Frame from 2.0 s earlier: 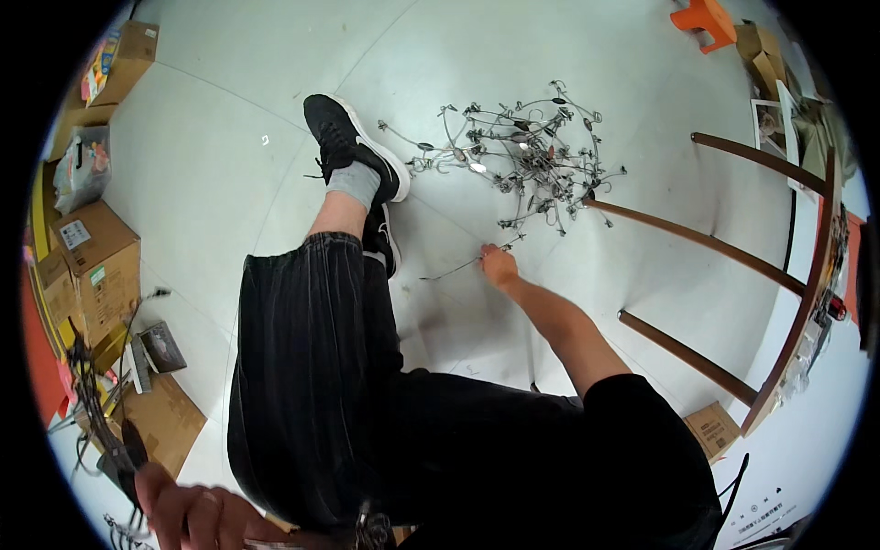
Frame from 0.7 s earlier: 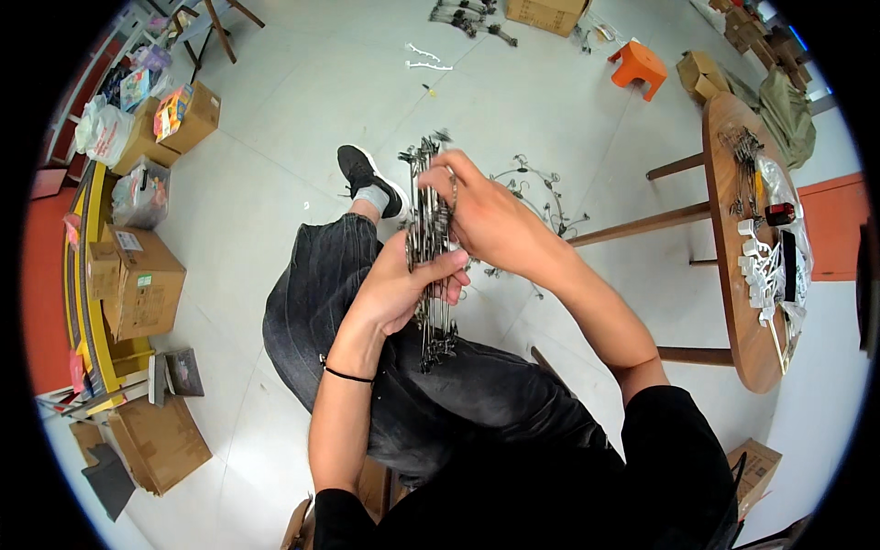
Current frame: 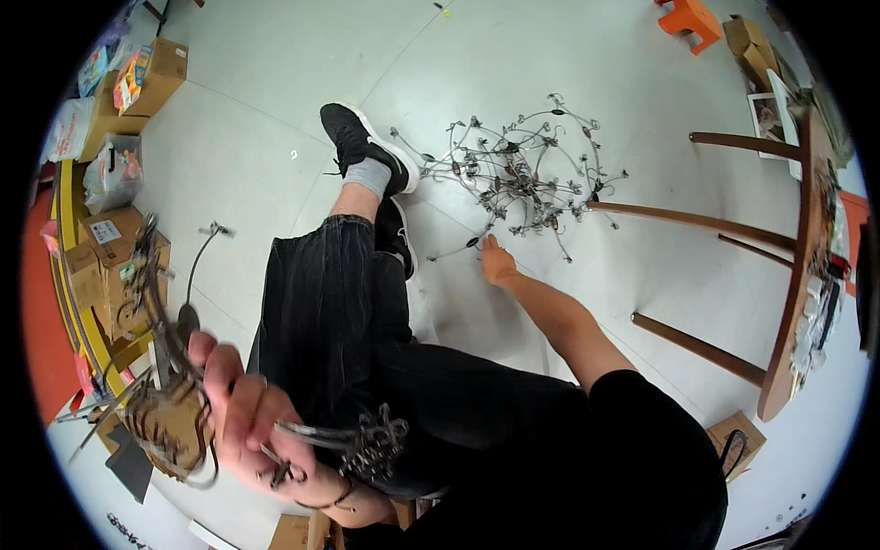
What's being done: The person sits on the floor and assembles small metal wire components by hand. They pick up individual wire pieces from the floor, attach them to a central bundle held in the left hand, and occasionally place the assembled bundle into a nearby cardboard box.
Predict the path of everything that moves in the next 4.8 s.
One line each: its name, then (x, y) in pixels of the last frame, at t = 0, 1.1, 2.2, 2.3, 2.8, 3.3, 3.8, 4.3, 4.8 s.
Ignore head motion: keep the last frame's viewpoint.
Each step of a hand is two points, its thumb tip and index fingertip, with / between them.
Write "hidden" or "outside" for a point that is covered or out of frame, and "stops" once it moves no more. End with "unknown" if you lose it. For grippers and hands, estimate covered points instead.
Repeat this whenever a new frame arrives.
bundle of metal clip hangers: (206, 385) (428, 287) (245, 345) (229, 347) (193, 371) (221, 347) (224, 332) (232, 331) (289, 352)
metal clip hanger: (473, 242) (491, 229) hidden hidden hidden hidden hidden hidden hidden
metal clip hanger: hidden hidden (454, 168) (454, 168) (454, 168) (426, 196) (426, 195) (432, 198) (471, 245)
metal clip hanger: (428, 157) (428, 157) (428, 157) (428, 157) (428, 157) (428, 157) (428, 157) (428, 157) (406, 117)
left hand: (213, 386)/(197, 341) (470, 273)/(465, 243) (274, 339)/(249, 299) (251, 348)/(237, 312) (188, 380)/(200, 347) (214, 365)/(222, 341) (229, 340)/(233, 316) (241, 330)/(239, 311) (276, 323)/(291, 313)
right hand: (487, 259)/(485, 242) (499, 261)/(466, 222) (381, 226)/(360, 213) (418, 208)/(417, 192) (461, 219)/(465, 206) (433, 235)/(440, 233) (429, 235)/(433, 230) (438, 222)/(443, 216) (528, 232)/(497, 218)

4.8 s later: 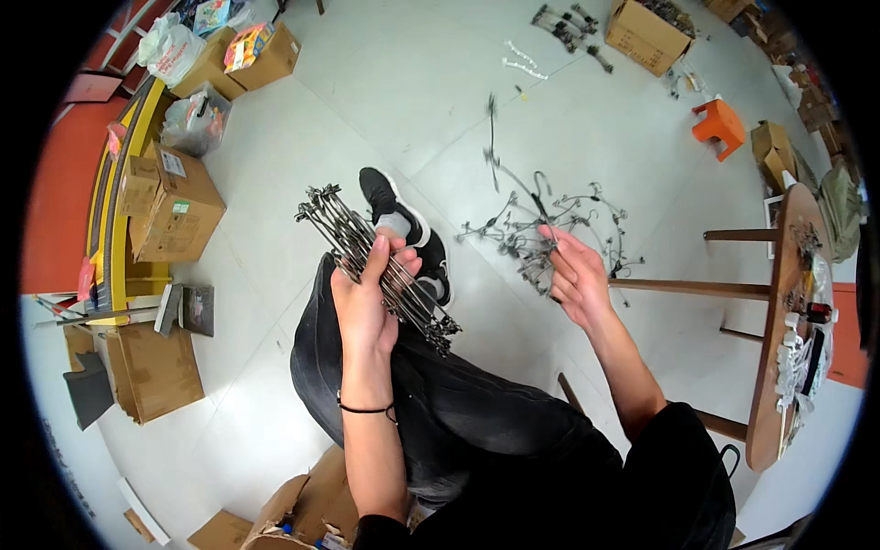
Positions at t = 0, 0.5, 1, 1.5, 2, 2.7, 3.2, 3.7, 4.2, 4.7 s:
bundle of metal clip hangers: (375, 268) (434, 252) (529, 241) (646, 249) (685, 248) (703, 288) (690, 272) (674, 282) (673, 263) (662, 257)
metal clip hanger: (539, 203) (648, 247) (683, 267) (734, 278) hidden hidden hidden hidden hidden hidden
metal clip hanger: (492, 155) (563, 110) hidden hidden hidden hidden hidden hidden hidden hidden
left hand: (381, 238)/(390, 240) (456, 228)/(460, 223) (565, 219)/(564, 215) (671, 255)/(669, 234) (709, 263)/(706, 255) (697, 331)/(703, 315) (673, 302)/(685, 289) (671, 312)/(690, 289) (690, 292)/(694, 266) (682, 270)/(681, 249)
right hand: (561, 243)/(541, 233) (643, 286)/(614, 256) (654, 305)/(633, 274) (667, 300)/(672, 270) (691, 303)/(693, 278) (743, 243)/(714, 216) (775, 272)/(767, 264) (738, 272)/(732, 277) (734, 279)/(735, 262) (692, 304)/(749, 243)

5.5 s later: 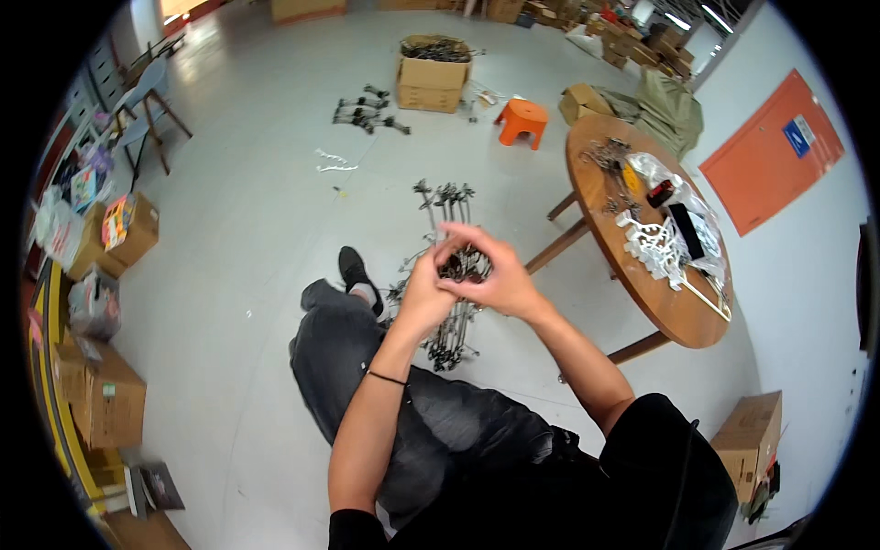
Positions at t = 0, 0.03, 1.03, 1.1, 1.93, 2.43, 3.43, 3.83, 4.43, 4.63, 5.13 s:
bundle of metal clip hangers: (451, 272) (452, 271) (427, 264) (424, 264) (444, 253) (427, 259) (339, 273) (336, 269) (336, 277) (354, 274) (324, 278)
yellow rubber band: hidden hidden hidden hidden (632, 173) (535, 196) (417, 258) (418, 252) (423, 248) (417, 279) (404, 369)
left hand: (466, 273)/(462, 247) (467, 273)/(462, 249) (453, 278)/(445, 264) (452, 277)/(444, 264) (472, 264)/(462, 263) (460, 274)/(452, 270) (346, 239)/(353, 243) (351, 235)/(351, 242) (322, 238)/(334, 255) (333, 236)/(342, 258) (303, 246)/(321, 262)
right hand: (442, 282)/(438, 224) (444, 277)/(441, 232) (624, 184)/(627, 182) (624, 183)/(627, 181) (638, 162)/(637, 166) (532, 186)/(514, 183) (412, 330)/(407, 272) (416, 313)/(409, 263) (416, 312)/(410, 258) (410, 301)/(404, 268) (420, 379)/(403, 383)

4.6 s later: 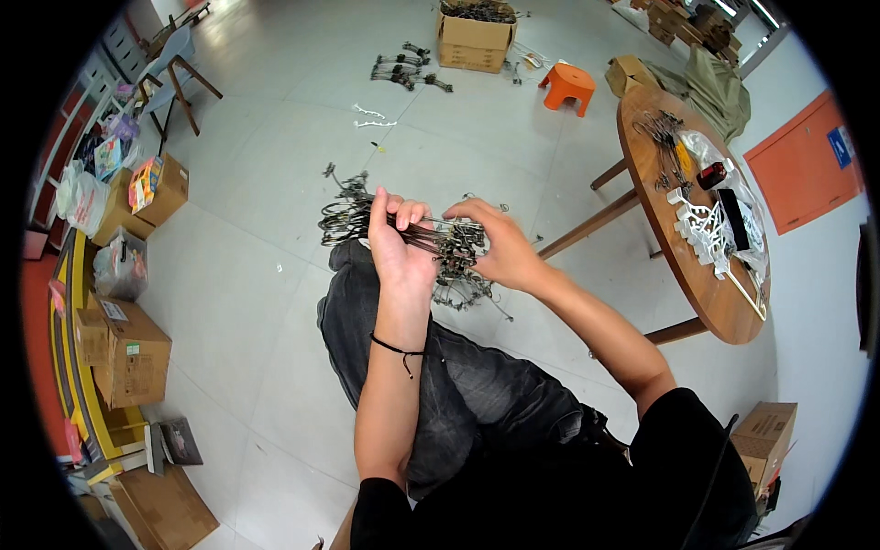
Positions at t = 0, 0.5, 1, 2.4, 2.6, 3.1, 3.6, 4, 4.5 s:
bundle of metal clip hangers: (396, 228) (364, 231) (352, 234) (393, 224) (378, 228) (384, 229) (378, 226) (368, 233) (375, 235)
yellow rubber band: (465, 238) (444, 333) (508, 255) (447, 259) (426, 250) (424, 248) (421, 246) (419, 243) hidden
left hand: (375, 187)/(384, 211) (342, 197)/(361, 214) (321, 204)/(341, 219) (385, 181)/(386, 209) (359, 190)/(365, 215) (365, 188)/(364, 214) (368, 188)/(372, 215) (339, 196)/(353, 217) unknown
right hand: (454, 261)/(450, 225) (459, 345)/(441, 349) (453, 273)/(503, 200) (455, 224)/(430, 260) (466, 246)/(439, 282) (515, 244)/(495, 253) (446, 310)/(434, 264) (430, 310)/(425, 284) (457, 265)/(446, 257)

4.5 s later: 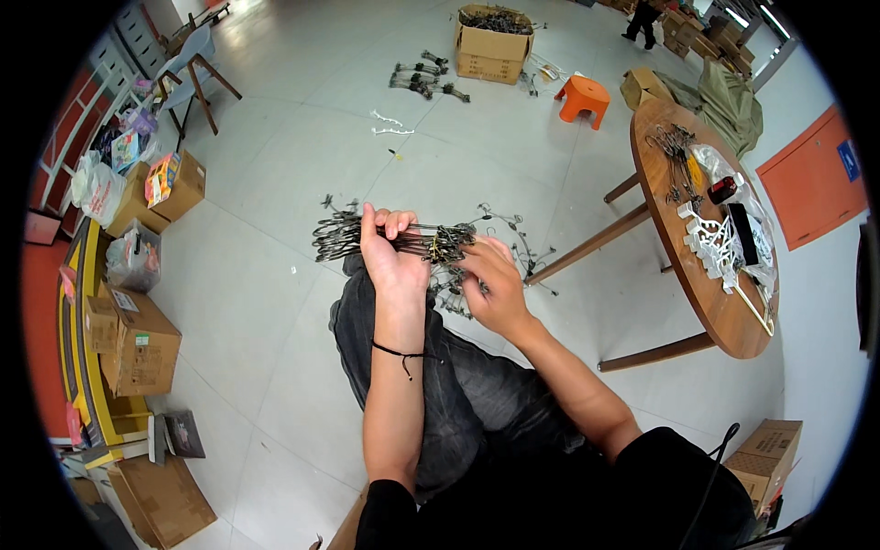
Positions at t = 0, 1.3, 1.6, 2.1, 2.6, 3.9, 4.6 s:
bundle of metal clip hangers: (392, 239) (407, 207) (519, 232) (505, 239) (448, 238) (476, 236) (469, 250)
yellow rubber band: hidden hidden hidden hidden hidden (702, 164) (512, 208)
right hand: (470, 272)/(460, 263) (504, 208)/(495, 200) (546, 181)/(496, 183) (488, 246)/(495, 236) (561, 219)/(562, 204) (708, 158)/(704, 160) (513, 238)/(503, 178)

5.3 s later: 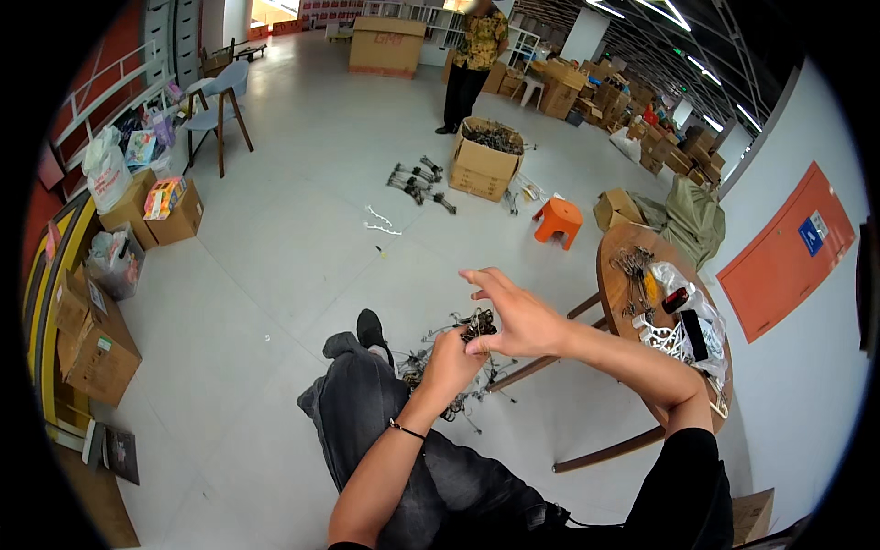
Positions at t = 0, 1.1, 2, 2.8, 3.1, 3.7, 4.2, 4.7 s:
bundle of metal clip hangers: (467, 346) (461, 352) (478, 343) (463, 358) (464, 361) (470, 352) (479, 347) (487, 346)
yellow rubber band: hidden (498, 296) (523, 272) (496, 295) (491, 298) hidden hidden (498, 335)
left hand: (483, 347)/(478, 341) (483, 344)/(479, 339) (498, 353)/(489, 358) (486, 352)/(473, 350) (491, 352)/(479, 351) (484, 354)/(473, 352) (485, 361)/(474, 360) (494, 360)/(478, 362)
right hand: (472, 353)/(468, 281) (484, 294)/(489, 251) (507, 281)/(509, 237) (492, 355)/(471, 314) (492, 351)/(467, 314) (499, 345)/(474, 310) (522, 343)/(498, 305) (520, 355)/(489, 329)

